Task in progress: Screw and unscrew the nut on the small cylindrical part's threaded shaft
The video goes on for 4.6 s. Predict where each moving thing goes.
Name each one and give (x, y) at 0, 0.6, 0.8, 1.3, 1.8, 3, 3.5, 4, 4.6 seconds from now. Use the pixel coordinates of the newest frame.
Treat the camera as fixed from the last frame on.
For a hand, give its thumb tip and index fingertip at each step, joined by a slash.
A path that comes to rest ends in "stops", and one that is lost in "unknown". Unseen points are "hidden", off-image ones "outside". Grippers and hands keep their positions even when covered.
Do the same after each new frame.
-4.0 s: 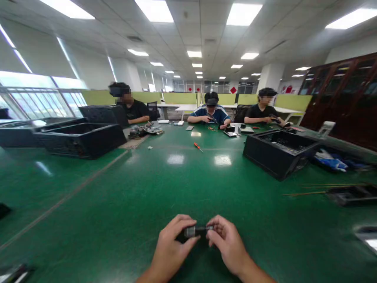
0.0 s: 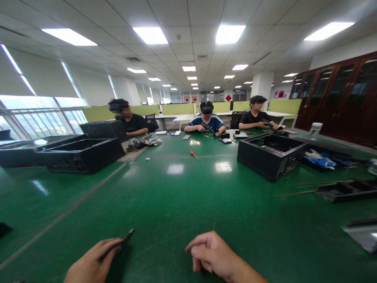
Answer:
small cylindrical metal part with threaded shaft: hidden (147, 229) (174, 249) (182, 245) (188, 245) (189, 240) (189, 238) (187, 236) (187, 235)
small coil-like metal nut: hidden hidden hidden (192, 251) (198, 242) (203, 238) (203, 236) (206, 233) (208, 232)
right hand: (189, 251)/(184, 254) (191, 254)/(186, 252) (189, 261)/(187, 238) (194, 265)/(189, 251) (194, 252)/(191, 241) (200, 242)/(198, 238) (200, 238)/(200, 237) (202, 235)/(203, 234) (205, 230)/(206, 232)

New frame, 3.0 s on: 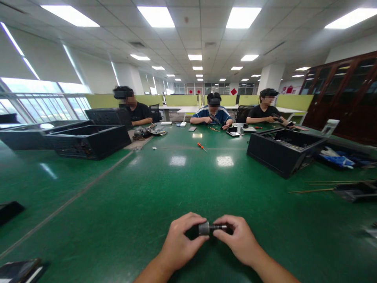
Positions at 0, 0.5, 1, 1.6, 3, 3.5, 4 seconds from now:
small cylindrical metal part with threaded shaft: (204, 229) (204, 227) (203, 225) (202, 224) (183, 205) (149, 224) (80, 262)
small coil-like metal nut: (217, 228) (217, 226) (220, 223) (223, 223) (225, 218) (221, 220) (211, 234)
left hand: (206, 235)/(208, 222) (206, 232)/(207, 220) (205, 231)/(206, 219) (203, 230)/(204, 217) (189, 208)/(184, 195) unknown
right hand: (214, 231)/(212, 228) (215, 228)/(213, 227) (218, 225)/(217, 224) (221, 220)/(220, 223) (224, 216)/(223, 218) (220, 221)/(219, 222) (216, 233)/(208, 237)

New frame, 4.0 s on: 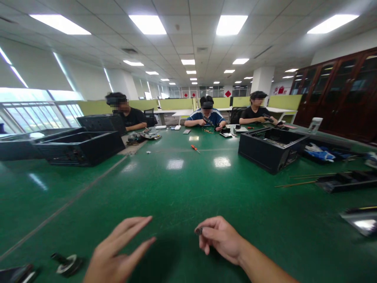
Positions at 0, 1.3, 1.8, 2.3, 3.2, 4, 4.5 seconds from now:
small cylindrical metal part with threaded shaft: (68, 264) (68, 264) (102, 243) (123, 230) (194, 231) (193, 230) (192, 228)
small coil-like metal nut: (199, 230) hidden hidden hidden (206, 228) (205, 228) (207, 225)
right hand: (202, 228)/(196, 233) (202, 231)/(194, 225) (201, 236)/(193, 227) (200, 236)/(193, 224) (202, 232)/(199, 229) (202, 232)/(200, 231) (203, 228)/(202, 231)

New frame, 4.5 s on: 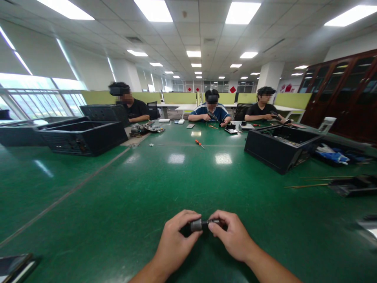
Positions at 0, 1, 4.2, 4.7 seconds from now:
small cylindrical metal part with threaded shaft: (197, 226) (193, 221) (84, 244) (138, 225)
right hand: (209, 226)/(208, 228) (213, 221)/(212, 221) (211, 224)/(201, 225) (212, 227)/(201, 225)

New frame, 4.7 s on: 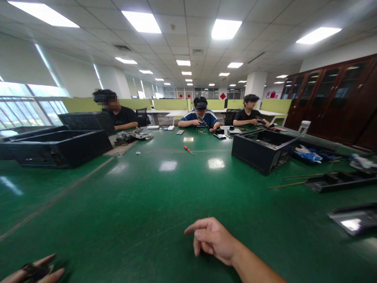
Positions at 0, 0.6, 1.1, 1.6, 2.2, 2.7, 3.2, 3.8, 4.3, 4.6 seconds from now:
small cylindrical metal part with threaded shaft: (111, 243) (158, 224) (183, 241) (182, 239) (180, 237) (179, 237) (178, 236) (176, 235) (174, 233) (172, 230)
small coil-like metal nut: hidden (165, 216) (197, 238) (196, 237) (195, 237) (197, 235) (197, 234) (199, 231) (200, 229) (208, 222)
right hand: (193, 236)/(184, 236) (193, 238)/(191, 220) (196, 246)/(190, 236) (191, 239)/(190, 245) (193, 242)/(193, 240) (193, 240)/(194, 240) (193, 236)/(194, 239) (195, 238)/(196, 233) (196, 229)/(198, 233) (207, 217)/(208, 230)

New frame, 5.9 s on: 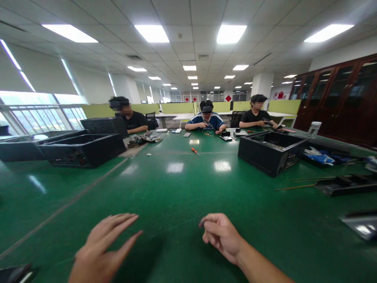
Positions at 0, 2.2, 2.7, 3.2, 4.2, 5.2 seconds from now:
small cylindrical metal part with threaded shaft: hidden (76, 249) (99, 232) (113, 221) (189, 237) (186, 235)
small coil-like metal nut: (201, 224) hidden hidden (107, 217) (201, 234) (202, 233)
right hand: (202, 224)/(201, 227) (201, 229)/(193, 231) (200, 232)/(193, 233) (200, 233)/(197, 213) (195, 239)/(195, 241) (198, 237)/(199, 239)

